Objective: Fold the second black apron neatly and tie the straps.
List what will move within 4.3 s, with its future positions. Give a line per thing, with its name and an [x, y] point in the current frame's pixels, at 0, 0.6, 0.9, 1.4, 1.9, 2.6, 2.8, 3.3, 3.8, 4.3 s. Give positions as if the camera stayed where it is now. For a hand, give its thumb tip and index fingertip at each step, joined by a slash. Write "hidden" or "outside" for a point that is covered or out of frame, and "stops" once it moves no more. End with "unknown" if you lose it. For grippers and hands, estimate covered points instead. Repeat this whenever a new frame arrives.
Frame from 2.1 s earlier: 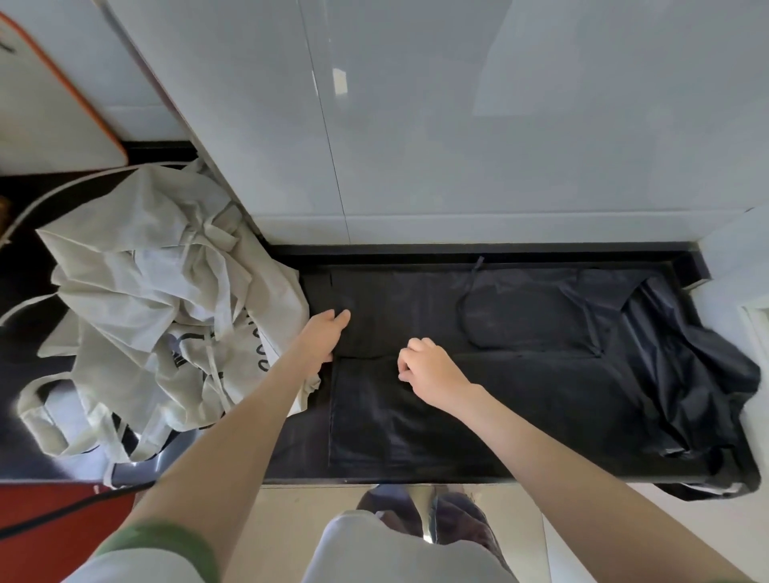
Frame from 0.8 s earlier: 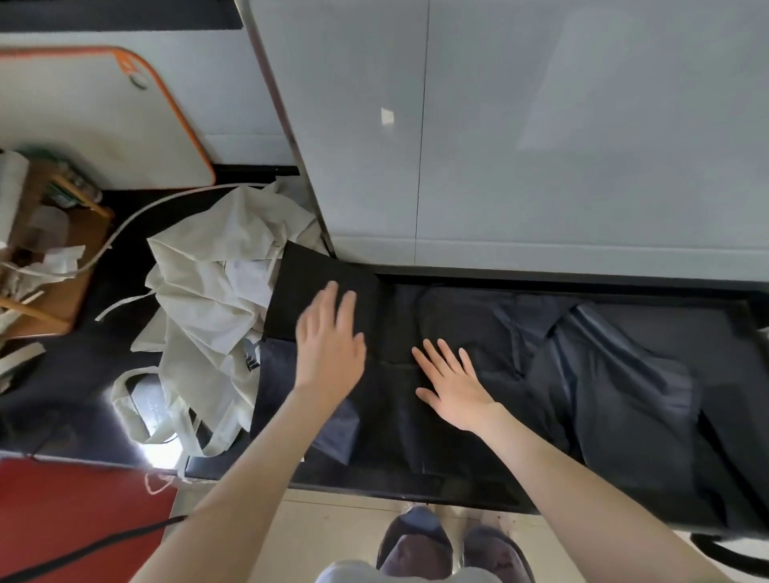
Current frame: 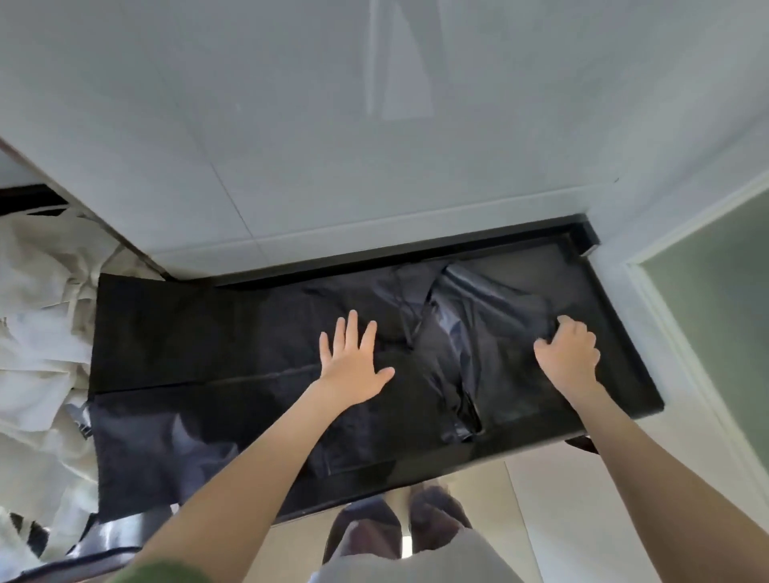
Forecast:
black apron with gold cutlery print: [330, 373] [339, 369] [349, 366] [333, 373] [337, 370] [345, 373] [343, 372] [341, 371] [356, 367] [362, 365]
left hand: [392, 361]/[369, 315] [457, 412]/[441, 322] [473, 373]/[449, 337] [464, 437]/[455, 372] [466, 430]/[462, 364] [458, 407]/[450, 402] [449, 409]/[438, 412] [474, 406]/[463, 365] [492, 423]/[486, 351] [513, 358]/[497, 355]
right hand: [539, 340]/[562, 319] [574, 328]/[576, 322] [560, 339]/[576, 328] [545, 375]/[565, 369] [513, 393]/[528, 368] [501, 386]/[495, 384] [502, 388]/[505, 399] [562, 388]/[577, 366] [619, 368]/[617, 363] [576, 345]/[555, 328]

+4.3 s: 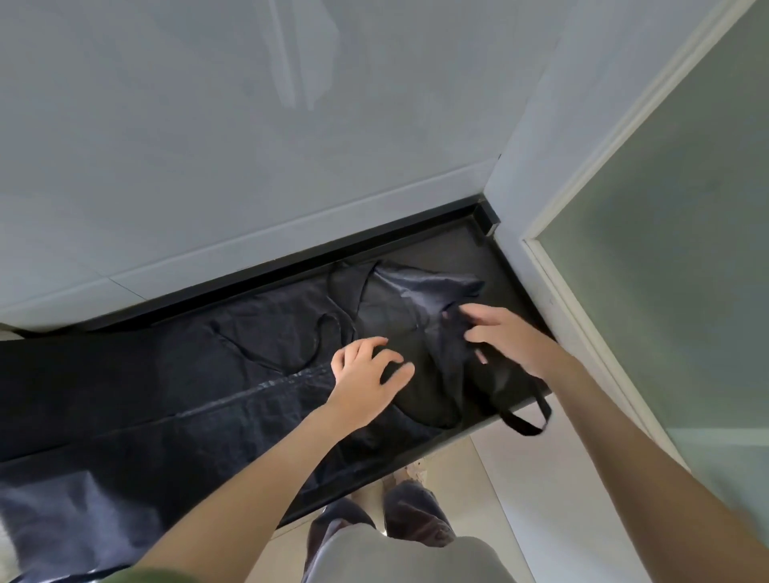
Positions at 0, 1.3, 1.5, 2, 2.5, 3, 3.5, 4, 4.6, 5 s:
black apron with gold cutlery print: [246, 394] [212, 417] [215, 411] [211, 415] [221, 410] [236, 419] [261, 408] [251, 414] [257, 414] [258, 410]
left hand: [408, 358]/[402, 355] [339, 356]/[351, 393] [382, 356]/[370, 372] [336, 355]/[307, 319] [335, 388]/[297, 355] [243, 373]/[258, 368] [269, 384]/[258, 355] [270, 355]/[245, 303] [262, 398]/[266, 331] [272, 400]/[262, 344]
right hand: [467, 335]/[446, 320] [424, 426]/[414, 382] [431, 428]/[423, 384] [407, 381]/[413, 381] [427, 380]/[435, 382] [414, 370]/[415, 341] [319, 365]/[302, 331] [330, 349]/[335, 303] [336, 369]/[336, 358] [329, 377]/[328, 377]

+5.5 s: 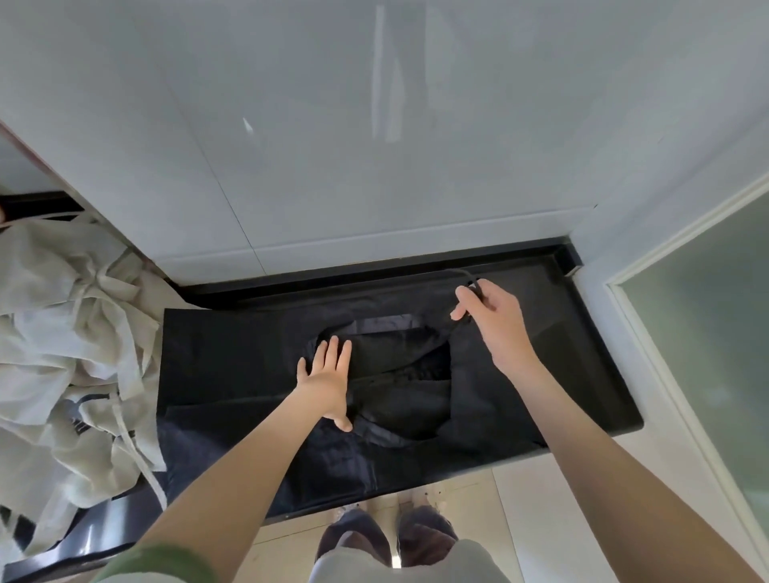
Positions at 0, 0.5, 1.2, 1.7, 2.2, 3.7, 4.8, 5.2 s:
black apron with gold cutlery print: [330, 391] [341, 399] [340, 392] [350, 388] [345, 382] [334, 387] [333, 390] [334, 378]
left hand: [347, 426]/[345, 340] [383, 366]/[359, 321] [432, 311]/[424, 298] [433, 302]/[428, 307] [429, 297]/[425, 297] [397, 379]/[385, 318] [438, 372]/[433, 327] [435, 366]/[434, 323]
right hand: [458, 291]/[457, 315] [462, 302]/[441, 288] [490, 299]/[472, 275] [461, 298]/[456, 288] [461, 288]/[469, 285] [536, 321]/[554, 296] [439, 365]/[448, 356] [440, 361]/[442, 354]

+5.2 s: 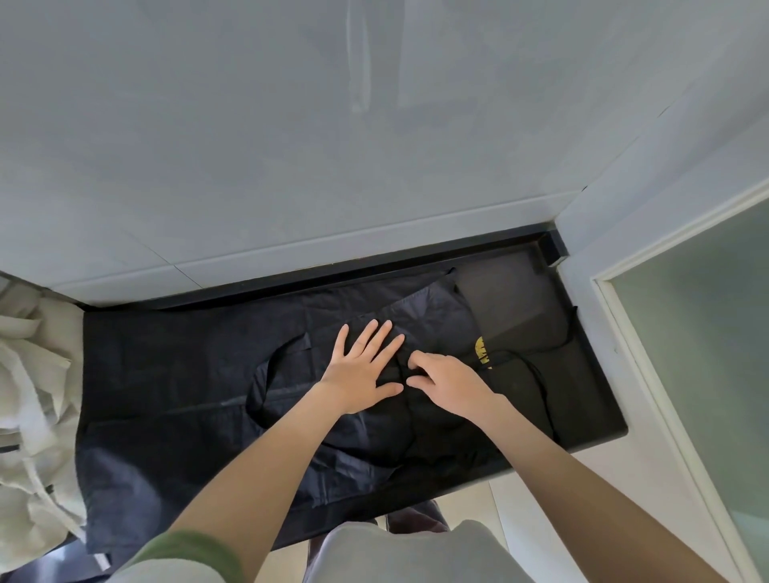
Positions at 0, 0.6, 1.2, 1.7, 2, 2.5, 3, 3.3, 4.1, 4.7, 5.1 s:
left hand: [402, 381]/[400, 332] [403, 399]/[401, 380] [429, 428]/[423, 423] [394, 400]/[392, 396] [385, 399]/[365, 387] [387, 376]/[391, 362] [412, 353]/[407, 357] [401, 352]/[388, 359] [434, 355]/[428, 362] [383, 407]/[389, 392] [378, 426]/[375, 367]
right hand: [407, 375]/[410, 365] [408, 416]/[412, 362] [453, 420]/[446, 417] [441, 430]/[440, 394] [431, 433]/[423, 411] [421, 387]/[419, 389] [434, 400]/[436, 409] [435, 400]/[427, 387] [454, 396]/[443, 378] [449, 423]/[433, 378] [410, 412]/[430, 390]

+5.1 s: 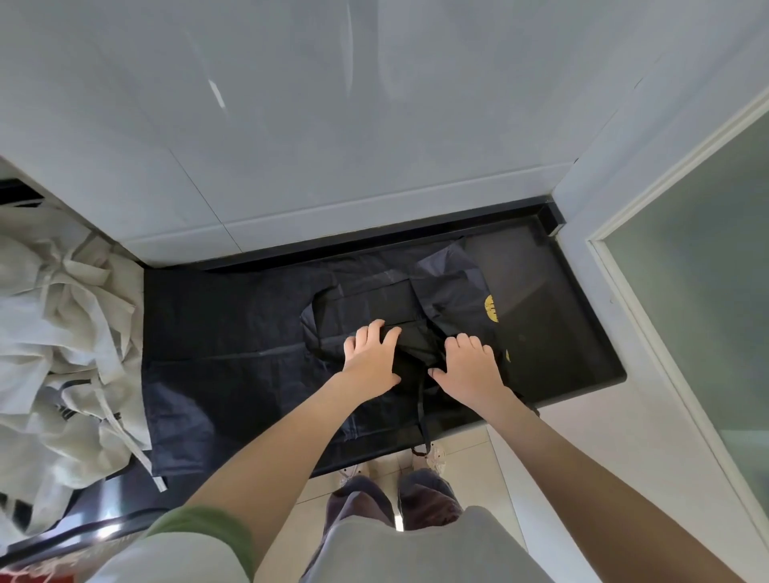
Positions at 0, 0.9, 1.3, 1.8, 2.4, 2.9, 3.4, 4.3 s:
left hand: [399, 372]/[395, 322] [400, 386]/[393, 328] [399, 387]/[392, 326] [408, 357]/[392, 322] [402, 384]/[403, 323] [419, 366]/[428, 343] [361, 301]/[346, 253] [359, 263]/[358, 262]
right hand: [428, 359]/[445, 342] [410, 380]/[421, 390] [418, 335]/[410, 337] [398, 373]/[412, 369] [489, 284]/[480, 287] [434, 374]/[435, 344] [479, 294]/[473, 282] [443, 267]/[420, 222]

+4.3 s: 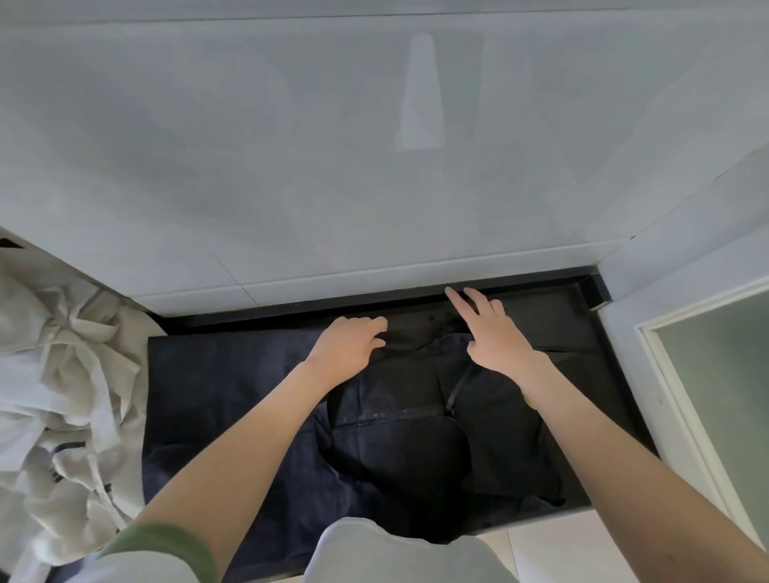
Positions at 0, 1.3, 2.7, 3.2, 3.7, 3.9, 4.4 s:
black apron with gold cutlery print: [342, 427] [358, 462] [372, 429] [371, 433] [374, 431] stops
left hand: [382, 331]/[381, 327] [409, 467]/[407, 453] [473, 406]/[456, 371] [513, 450]/[523, 384] [516, 408]/[522, 381] [519, 414]/[519, 376] [528, 418]/[520, 389]
right hand: [473, 340]/[451, 288] [536, 440]/[516, 386] [575, 403]/[578, 392] [552, 400]/[543, 377] [567, 407]/[565, 395] [578, 409]/[584, 402] [575, 394]/[571, 400]

